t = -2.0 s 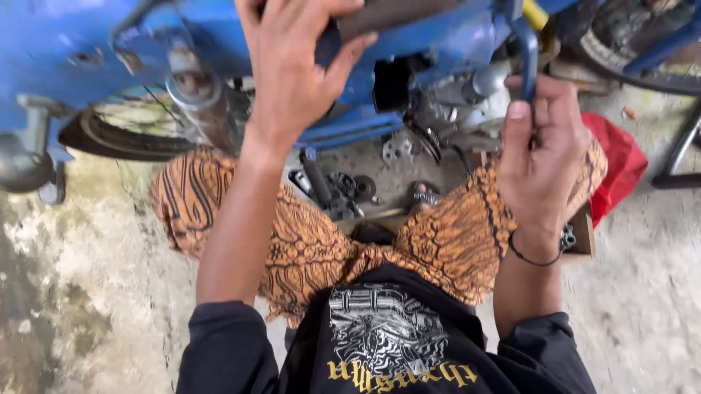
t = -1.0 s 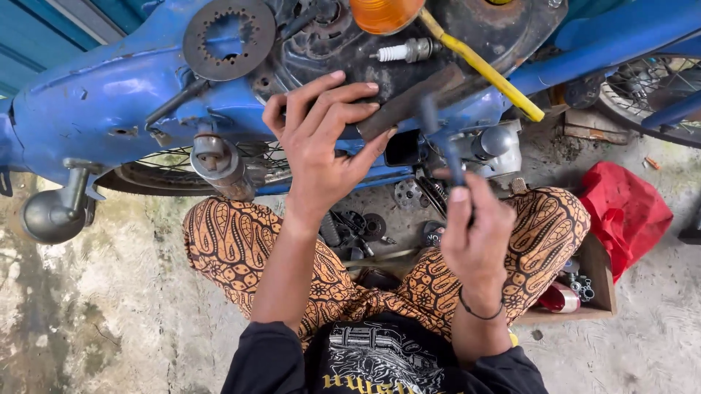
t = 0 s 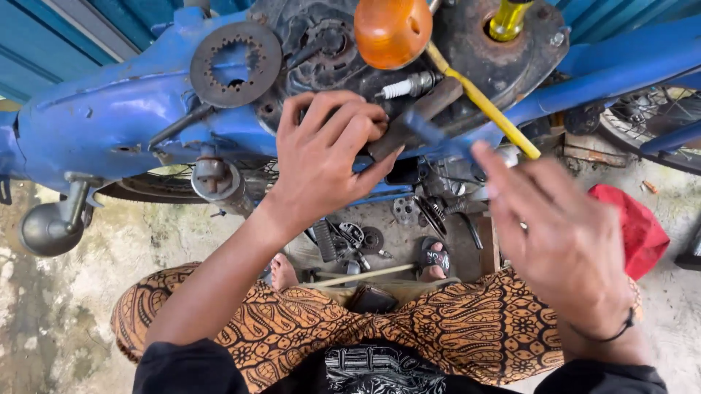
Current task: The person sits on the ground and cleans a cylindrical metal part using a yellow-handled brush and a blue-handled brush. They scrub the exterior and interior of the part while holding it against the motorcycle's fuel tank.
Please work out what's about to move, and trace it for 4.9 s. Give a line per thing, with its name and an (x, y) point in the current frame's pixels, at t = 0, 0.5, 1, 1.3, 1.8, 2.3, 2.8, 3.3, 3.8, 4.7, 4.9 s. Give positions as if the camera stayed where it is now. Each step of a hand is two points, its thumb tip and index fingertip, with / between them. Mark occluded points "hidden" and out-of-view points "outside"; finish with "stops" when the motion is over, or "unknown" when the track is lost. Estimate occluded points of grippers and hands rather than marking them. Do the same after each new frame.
blue-handled brush: (476, 159) (500, 144) (468, 160) (469, 162) (505, 127) (447, 173) (506, 129) (461, 163) (501, 135) (473, 159) (473, 139)
right hand: (488, 189)/(481, 147) (505, 167)/(507, 134) (489, 180)/(494, 150) (493, 176)/(490, 149) (505, 156)/(511, 123) (467, 198)/(466, 159) (504, 169)/(508, 130) (481, 188)/(482, 148) (500, 168)/(503, 128) (481, 184)/(471, 135) (483, 169)/(475, 118)

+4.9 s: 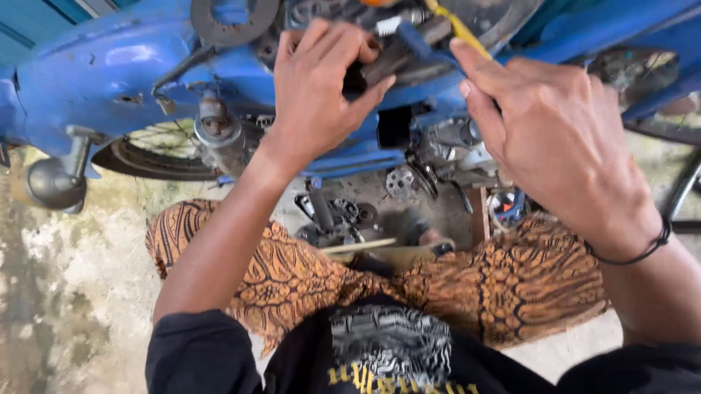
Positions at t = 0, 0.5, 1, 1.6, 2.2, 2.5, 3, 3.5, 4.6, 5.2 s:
blue-handled brush: (458, 68) (468, 45) (438, 97) (441, 97) (452, 84) (454, 84) (479, 60) (439, 89) (474, 65) (468, 72)
left hand: (395, 82)/(365, 72) (394, 84)/(369, 67) (396, 71)/(368, 70) (397, 74)/(374, 70) (398, 72)/(374, 72) (398, 73)/(373, 72) (399, 72)/(376, 69) (397, 71)/(375, 71) (399, 71)/(377, 69) (400, 71)/(376, 60)
right hand: (468, 94)/(460, 49) (477, 70)/(470, 32) (451, 121)/(446, 81) (457, 116)/(451, 78) (455, 115)/(454, 71) (458, 110)/(454, 68) (479, 90)/(477, 50) (457, 112)/(453, 72) (472, 100)/(473, 61) (473, 100)/(474, 59)

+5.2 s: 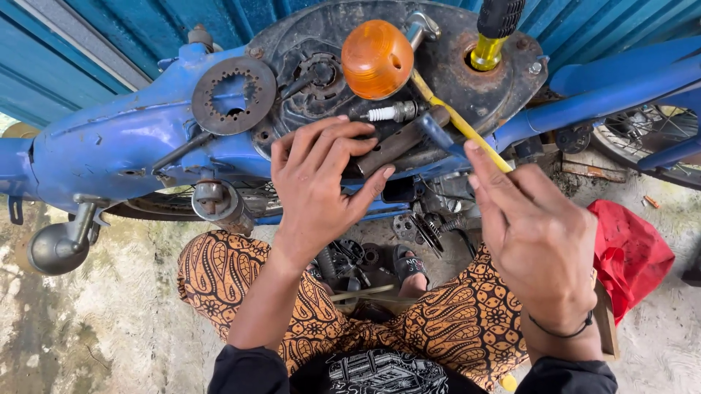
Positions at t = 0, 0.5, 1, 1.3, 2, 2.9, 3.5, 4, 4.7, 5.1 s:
blue-handled brush: (466, 160) (436, 183) (457, 164) (455, 160) (445, 166) (431, 173) (454, 150) (430, 176) (443, 161) (461, 145)
right hand: (470, 188)/(471, 148) (449, 206)/(447, 167) (459, 200)/(458, 161) (460, 192)/(464, 151) (454, 196)/(453, 159) (443, 196)/(439, 160) (457, 181)/(455, 145) (445, 194)/(442, 157) (453, 184)/(450, 149) (459, 177)/(460, 141)

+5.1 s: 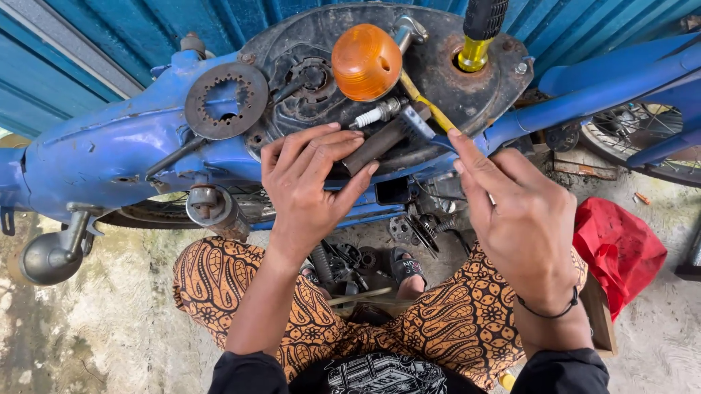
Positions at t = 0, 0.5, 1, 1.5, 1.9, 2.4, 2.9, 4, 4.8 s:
blue-handled brush: (451, 147) (411, 179) (444, 148) (415, 182) (448, 157) (417, 184) (449, 154) (425, 163) (442, 150)
right hand: (451, 178)/(451, 142) (430, 202)/(423, 164) (450, 182)/(444, 141) (434, 204)/(426, 162) (451, 188)/(445, 147) (436, 209)/(426, 169) (452, 182)/(451, 142) (437, 188)/(432, 149) (444, 180)/(441, 140)

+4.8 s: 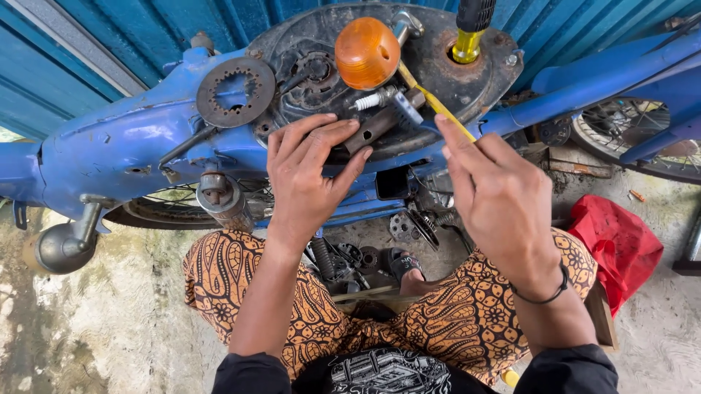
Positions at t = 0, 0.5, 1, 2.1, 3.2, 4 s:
blue-handled brush: (440, 131) (406, 158) (440, 124) (408, 149) (490, 81) (451, 70)
right hand: (442, 160)/(439, 121) (423, 183)/(415, 146) (441, 158)/(437, 122) (423, 179)/(416, 143) (494, 103)/(501, 63) (457, 89)/(454, 56)

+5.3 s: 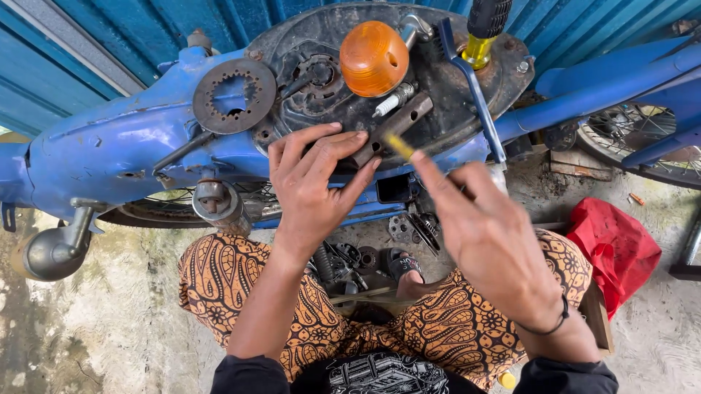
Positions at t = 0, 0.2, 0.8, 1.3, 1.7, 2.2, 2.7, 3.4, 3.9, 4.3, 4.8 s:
yellow-handled brush: (451, 186) (462, 163) (458, 152) (483, 126) (495, 111) (494, 104) (481, 120) (473, 126) (474, 131) (466, 140) (454, 161)
left hand: (376, 155)/(363, 142) (377, 154)/(364, 144) (376, 151)/(363, 145) (378, 152)/(361, 146) (376, 149)/(359, 150) (376, 150)/(359, 151) stops
right hand: (437, 203)/(421, 157) (446, 180)/(439, 140) (439, 168)/(435, 133) (448, 131)/(438, 120) (418, 119)/(449, 122) (415, 109)/(447, 115) (415, 117)/(442, 127) (410, 121)/(439, 130) (414, 121)/(440, 134) (403, 128)/(433, 141) (403, 140)/(435, 150)

